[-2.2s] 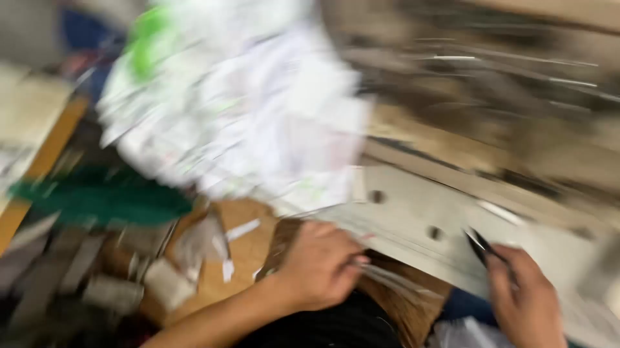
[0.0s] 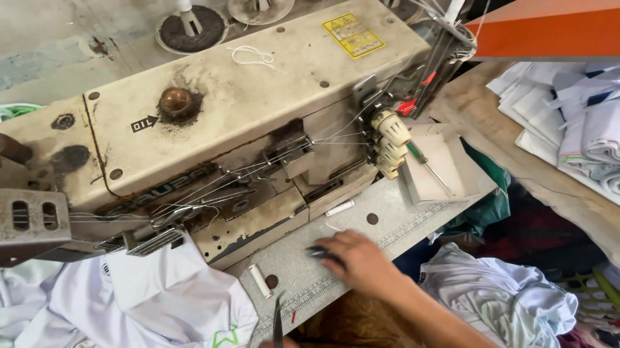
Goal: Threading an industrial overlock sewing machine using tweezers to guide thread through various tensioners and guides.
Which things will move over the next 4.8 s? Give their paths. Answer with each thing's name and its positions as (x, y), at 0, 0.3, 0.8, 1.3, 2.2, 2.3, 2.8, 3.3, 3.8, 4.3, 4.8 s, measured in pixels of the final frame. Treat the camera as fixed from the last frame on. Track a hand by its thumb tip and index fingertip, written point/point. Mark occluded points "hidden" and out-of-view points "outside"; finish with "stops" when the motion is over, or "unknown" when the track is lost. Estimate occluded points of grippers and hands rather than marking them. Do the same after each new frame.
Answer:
black thread snips: (326, 255) (356, 237) stops
curved metal tweezers: (278, 326) (332, 285) (404, 245) (426, 238) (419, 201) (418, 201) (414, 200) (457, 142) (443, 107) (452, 105) (436, 106)
white thread strand: hidden hidden hidden (390, 98) (436, 119) (434, 121) (441, 122) (472, 90) (434, 73) (431, 85) (419, 98)
left hand: (304, 339)/(302, 347) (340, 295)/(349, 290) (357, 159)/(327, 135) (377, 106)/(364, 129) (419, 142)/(403, 159) (419, 144)/(405, 157) (426, 146)/(413, 160) (465, 104)/(455, 116) (466, 79)/(466, 88) (452, 66)/(452, 74) (430, 68)/(432, 80)
right hand: (319, 265)/(312, 247) (365, 283)/(341, 242) (409, 256)/(385, 246) (432, 245)/(415, 246) (429, 220)/(409, 191) (427, 219)/(408, 190) (425, 215)/(404, 194) (467, 157)/(446, 137) (448, 116)/(437, 96) (455, 114)/(442, 95) (438, 112)/(430, 96)

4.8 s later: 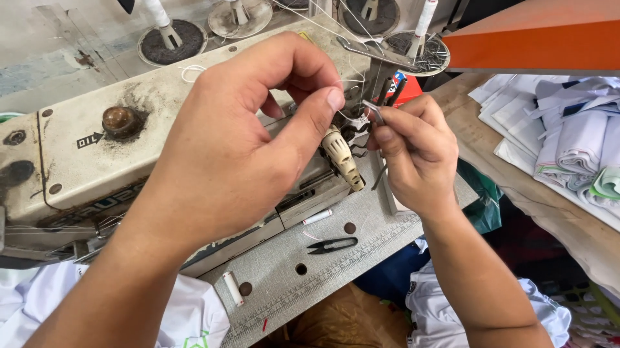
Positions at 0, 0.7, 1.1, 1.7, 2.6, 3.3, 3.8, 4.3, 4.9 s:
white thread strand: (350, 116) (351, 129) (361, 124) (356, 130) (354, 129) (352, 129) (351, 129) (348, 128) (339, 125)
left hand: (332, 93)/(335, 103) (339, 117)/(340, 86) (351, 102)/(347, 91) (349, 101)/(348, 92) (350, 109)/(347, 92) (353, 100)/(348, 93) (352, 102)/(348, 94) (350, 103)/(348, 91) (343, 103)/(349, 93)

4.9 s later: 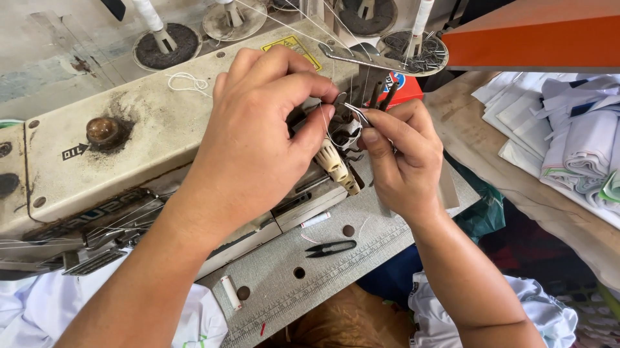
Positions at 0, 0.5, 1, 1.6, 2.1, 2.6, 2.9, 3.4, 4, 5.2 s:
curved metal tweezers: (365, 122) (369, 122) (421, 166) (331, 235) (319, 225) (341, 176) (377, 144) (374, 142) (378, 150) (364, 134)
white thread strand: (328, 131) (324, 123) (278, 137) (292, 190) (285, 186) (329, 160) (340, 149) (359, 132) (353, 143) (343, 162)
left hand: (330, 110)/(336, 99) (315, 101)/(319, 103) (250, 151)/(249, 156) (282, 215)/(277, 212) (272, 212)/(265, 208) (272, 221)/(288, 194) (285, 250)/(297, 250) (265, 161)/(264, 99) (318, 126)/(340, 90) (290, 147)/(296, 149)
right hand: (367, 131)/(363, 114) (371, 135)/(366, 117) (426, 179)/(414, 156) (334, 229)/(322, 216) (321, 227)/(312, 214) (345, 189)/(341, 170) (382, 168)/(391, 149) (381, 151)/(388, 128) (386, 151)/(396, 139) (377, 144)/(377, 132)

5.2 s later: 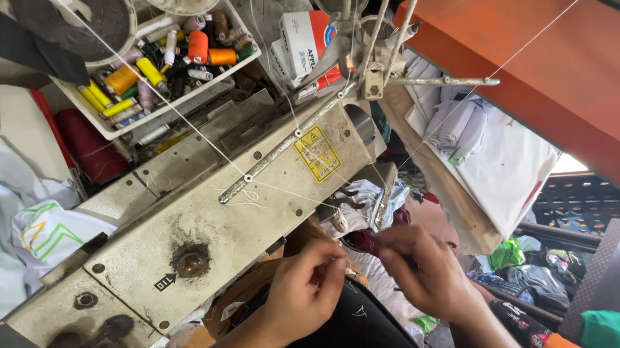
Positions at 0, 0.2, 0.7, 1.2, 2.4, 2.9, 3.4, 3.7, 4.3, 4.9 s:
curved metal tweezers: (375, 238) (389, 264) (408, 261) (390, 264) (373, 215) (373, 219) (372, 216) (370, 223) (371, 227) (379, 238)
white thread strand: (359, 246) (359, 251) (377, 245) (365, 243) (344, 196) (347, 199) (343, 196) (350, 198) (357, 203) (361, 213)
left hand: (344, 264)/(344, 260) (344, 255)/(341, 202) (346, 248)/(345, 241) (347, 242)/(364, 212) (360, 270)/(357, 214) (352, 247)/(361, 212) (347, 226)/(361, 209) (347, 225)/(363, 209) (342, 238)/(357, 206) (339, 240)/(357, 211)
right hand: (386, 255)/(383, 240) (396, 279)/(393, 258) (413, 275)/(410, 257) (393, 274)/(388, 255) (383, 235)/(386, 217) (382, 238)/(387, 220) (380, 237)/(385, 223) (376, 241)/(384, 239) (374, 242)/(377, 225) (382, 256)/(384, 237)

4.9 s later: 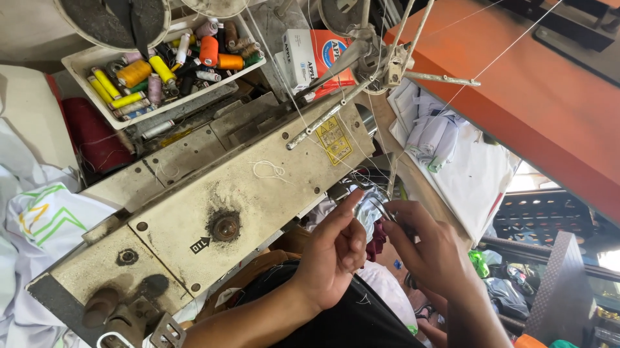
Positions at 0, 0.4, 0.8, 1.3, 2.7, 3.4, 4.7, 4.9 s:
curved metal tweezers: (384, 212) (390, 208) (405, 191) (404, 211) (359, 217) (332, 201) (334, 228) (340, 239)
white thread strand: (368, 190) (365, 189) (373, 184) hidden (337, 203) (338, 219) (327, 217) (328, 220)
left hand: (351, 212)/(363, 191) (365, 199)/(366, 194) (361, 198)/(362, 195) (368, 227)/(375, 228) (357, 246)/(372, 237) (339, 253)/(330, 252) (322, 246)/(318, 255) (328, 247)/(323, 254)
right hand: (387, 227)/(388, 211) (396, 219)/(393, 204) (414, 200)/(403, 185) (411, 216)/(395, 203) (341, 227)/(342, 221) (328, 207)/(329, 204) (332, 235)/(326, 222) (332, 248)/(331, 234)

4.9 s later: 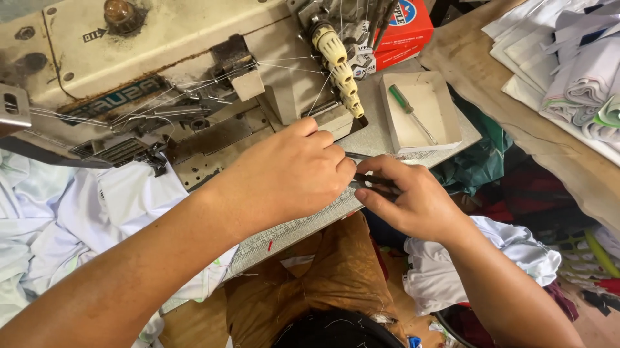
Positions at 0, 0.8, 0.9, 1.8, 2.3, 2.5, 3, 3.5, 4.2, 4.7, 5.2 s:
curved metal tweezers: (376, 181) (356, 156) (358, 155) (394, 187) (422, 211) (437, 210) (389, 189) (386, 185) (388, 197) (351, 209) (346, 209)
white thread strand: (318, 98) (316, 97) (315, 96) (332, 92) (324, 79) (304, 82) (303, 72) (304, 70) (306, 97) (323, 144) (320, 146)
left hand: (332, 161)/(325, 176) (323, 165)/(314, 182) (323, 164)/(313, 183) (404, 186)/(393, 196) (349, 189)/(362, 189) (339, 173)/(344, 177) (332, 161)/(330, 174) (335, 157)/(329, 176) (352, 212)/(341, 190) (334, 203)/(320, 194) (311, 203)/(315, 202)
right hand: (362, 193)/(361, 173) (343, 168)/(345, 153) (355, 159)/(356, 140) (402, 196)/(402, 215) (430, 219)/(410, 217) (433, 224)/(409, 204) (398, 207)/(386, 183) (396, 199)/(381, 180) (396, 206)/(370, 207) (361, 220)/(337, 215) (354, 221)/(330, 213)

